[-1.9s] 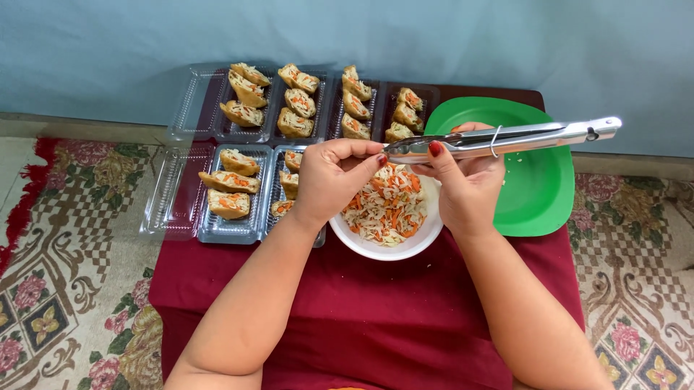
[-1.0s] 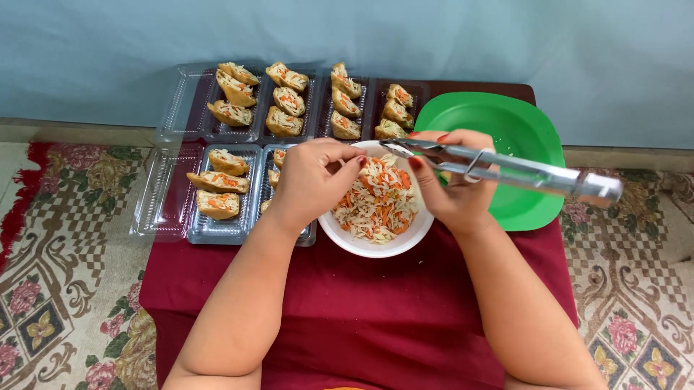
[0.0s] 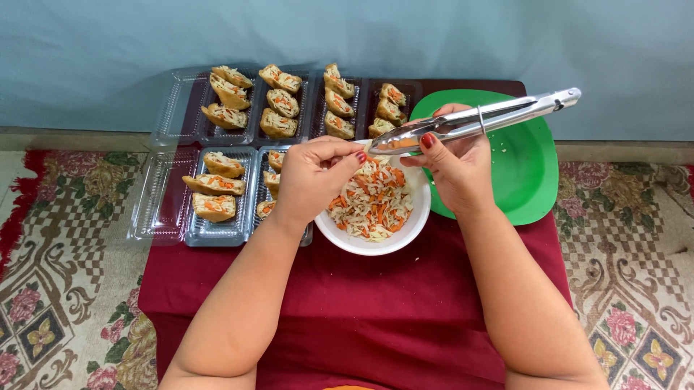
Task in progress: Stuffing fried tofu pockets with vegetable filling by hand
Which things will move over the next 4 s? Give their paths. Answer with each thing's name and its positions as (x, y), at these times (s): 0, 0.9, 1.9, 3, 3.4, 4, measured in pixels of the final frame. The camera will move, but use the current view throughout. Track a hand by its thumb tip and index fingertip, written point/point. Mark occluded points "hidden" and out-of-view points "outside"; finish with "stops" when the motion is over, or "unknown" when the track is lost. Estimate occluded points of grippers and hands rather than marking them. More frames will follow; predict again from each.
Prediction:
metal tongs: (473, 121) (478, 124) (487, 157) (467, 144) stops
shredded cabbage and carrot filling: (372, 200) (372, 200) (372, 200) (372, 200) (369, 183) (367, 182)
left hand: (362, 160)/(366, 149) (368, 153)/(369, 144) (357, 166)/(359, 170) (354, 177)/(363, 179) (359, 172)/(370, 141) (359, 168)/(366, 137)
right hand: (430, 134)/(442, 116) (434, 135)/(448, 120) (401, 160)/(435, 141) (465, 162)/(488, 154) (391, 174)/(377, 163) (385, 172)/(376, 168)

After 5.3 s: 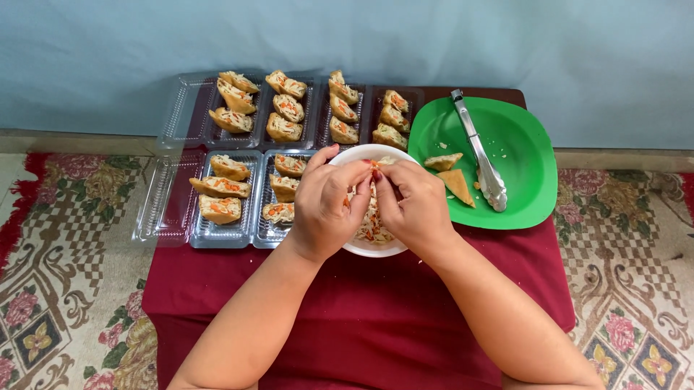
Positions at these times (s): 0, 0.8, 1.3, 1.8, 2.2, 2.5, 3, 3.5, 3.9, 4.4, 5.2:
left hand: (369, 173)/(370, 161) (344, 204)/(347, 201) (361, 190)/(360, 187) (366, 179)/(366, 183) (370, 181)/(370, 185) (365, 178)/(365, 182) (374, 176)/(374, 182) (339, 202)/(339, 198) (348, 192)/(352, 188) (359, 192)/(367, 178) (363, 196)/(368, 192)
right hand: (376, 170)/(370, 177) (381, 188)/(375, 183) (380, 190)/(372, 185) (383, 179)/(377, 177) (392, 169)/(386, 167) (380, 179)/(377, 176) (387, 177)/(381, 179) (386, 180)/(382, 177) (383, 190)/(374, 185) (381, 191)/(373, 182) (391, 178)/(374, 174)

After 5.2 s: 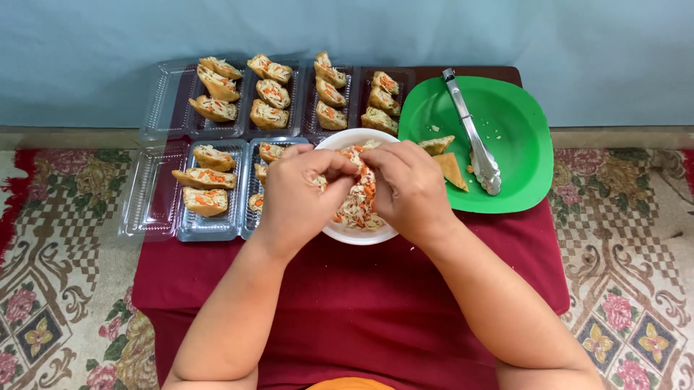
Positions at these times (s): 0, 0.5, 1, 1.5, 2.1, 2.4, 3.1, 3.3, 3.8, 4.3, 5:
left hand: (350, 178)/(354, 173) (322, 175)/(323, 178) (348, 174)/(357, 168) (350, 173)/(353, 169) (355, 165)/(357, 165) (353, 161)/(355, 157) (334, 180)/(338, 160) (328, 187)/(335, 182) (344, 178)/(354, 178) (351, 174)/(358, 166) (325, 177)/(324, 176)
right hand: (377, 157)/(359, 154) (373, 157)/(370, 150) (371, 171)/(361, 161) (369, 165)/(360, 163) (365, 158)/(363, 159) (362, 156)/(362, 156) (371, 154)/(367, 157) (372, 156)/(367, 157) (360, 173)/(355, 164) (366, 164)/(363, 165) (374, 153)/(369, 151)

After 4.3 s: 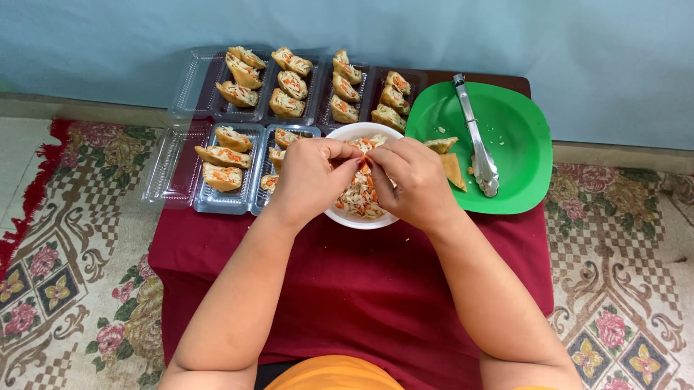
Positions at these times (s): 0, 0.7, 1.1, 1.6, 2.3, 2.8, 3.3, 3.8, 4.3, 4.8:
shredded cabbage and carrot filling: (362, 171) (364, 173) (362, 171) (367, 171) (367, 173) (364, 172) (364, 168) (374, 170) (378, 174) (383, 163)
left hand: (356, 166)/(363, 159) (333, 170)/(331, 169) (342, 168)/(349, 170) (364, 165)/(367, 161) (334, 166)/(343, 159) (339, 162)/(344, 162) (351, 168)/(350, 146) (361, 157)/(370, 152) (371, 154)/(375, 156) (372, 156)/(378, 154)
right hand: (370, 156)/(367, 157) (379, 147)/(374, 145) (370, 160)/(363, 151) (373, 155)/(370, 155) (389, 138)/(386, 138) (379, 150)/(373, 145) (370, 159)/(360, 156) (393, 134)/(383, 136) (410, 123)/(398, 120) (389, 138)/(383, 131)

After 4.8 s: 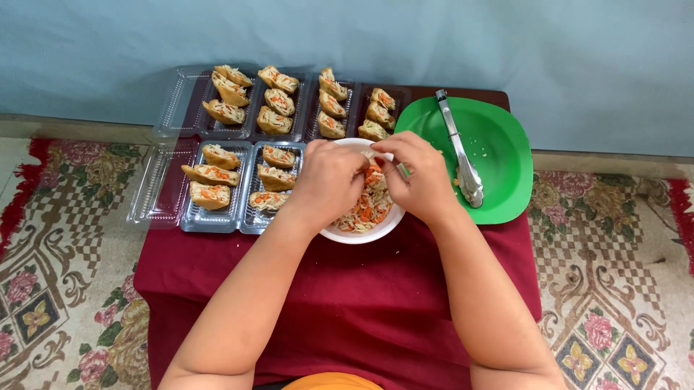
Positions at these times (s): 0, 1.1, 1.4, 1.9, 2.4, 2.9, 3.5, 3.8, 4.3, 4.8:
shredded cabbage and carrot filling: (372, 179) (365, 177) (360, 181) (360, 193) (356, 189) (366, 186) (355, 190) (355, 189) (354, 186) (361, 190)
left hand: (361, 172)/(367, 170) (360, 163)/(359, 162) (352, 168)/(358, 163) (350, 192)/(355, 189) (350, 178)/(357, 179) (368, 165)/(370, 162) (333, 186)/(332, 188) (338, 185)/(341, 188) (345, 183)/(358, 171) (361, 163)/(387, 134)
right hand: (377, 155)/(371, 149) (372, 160)/(364, 162) (369, 161)/(361, 162) (371, 182)/(363, 188) (366, 181)/(355, 174) (374, 169)/(362, 171) (376, 173)/(366, 169) (376, 171)/(365, 165) (360, 181)/(356, 175) (367, 169)/(367, 176)

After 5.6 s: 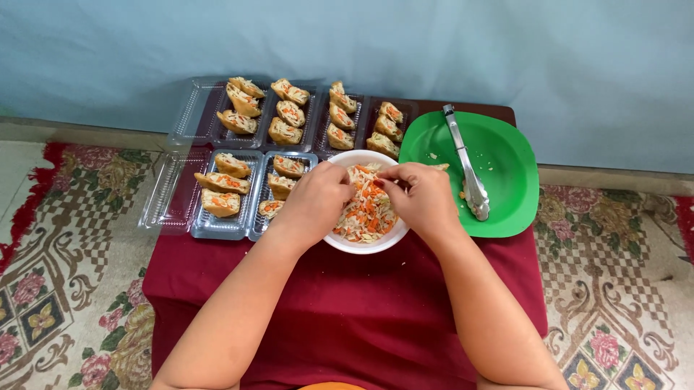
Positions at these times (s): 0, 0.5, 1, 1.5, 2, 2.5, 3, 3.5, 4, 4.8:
left hand: (349, 193)/(354, 193) (354, 180)/(361, 184) (366, 166)/(377, 167) (351, 169)/(357, 168) (355, 176)/(359, 175) (348, 195)/(363, 177) (352, 187)/(355, 185) (341, 173)/(353, 173) (333, 179)/(333, 183) (351, 178)/(360, 169)
right hand: (384, 184)/(381, 179) (369, 190)/(366, 185) (379, 172)/(373, 175) (394, 189)/(384, 183) (392, 189)/(382, 176) (373, 191)/(369, 188) (369, 186)/(367, 186) (380, 191)/(387, 191) (395, 190)/(392, 180) (368, 196)/(361, 192)

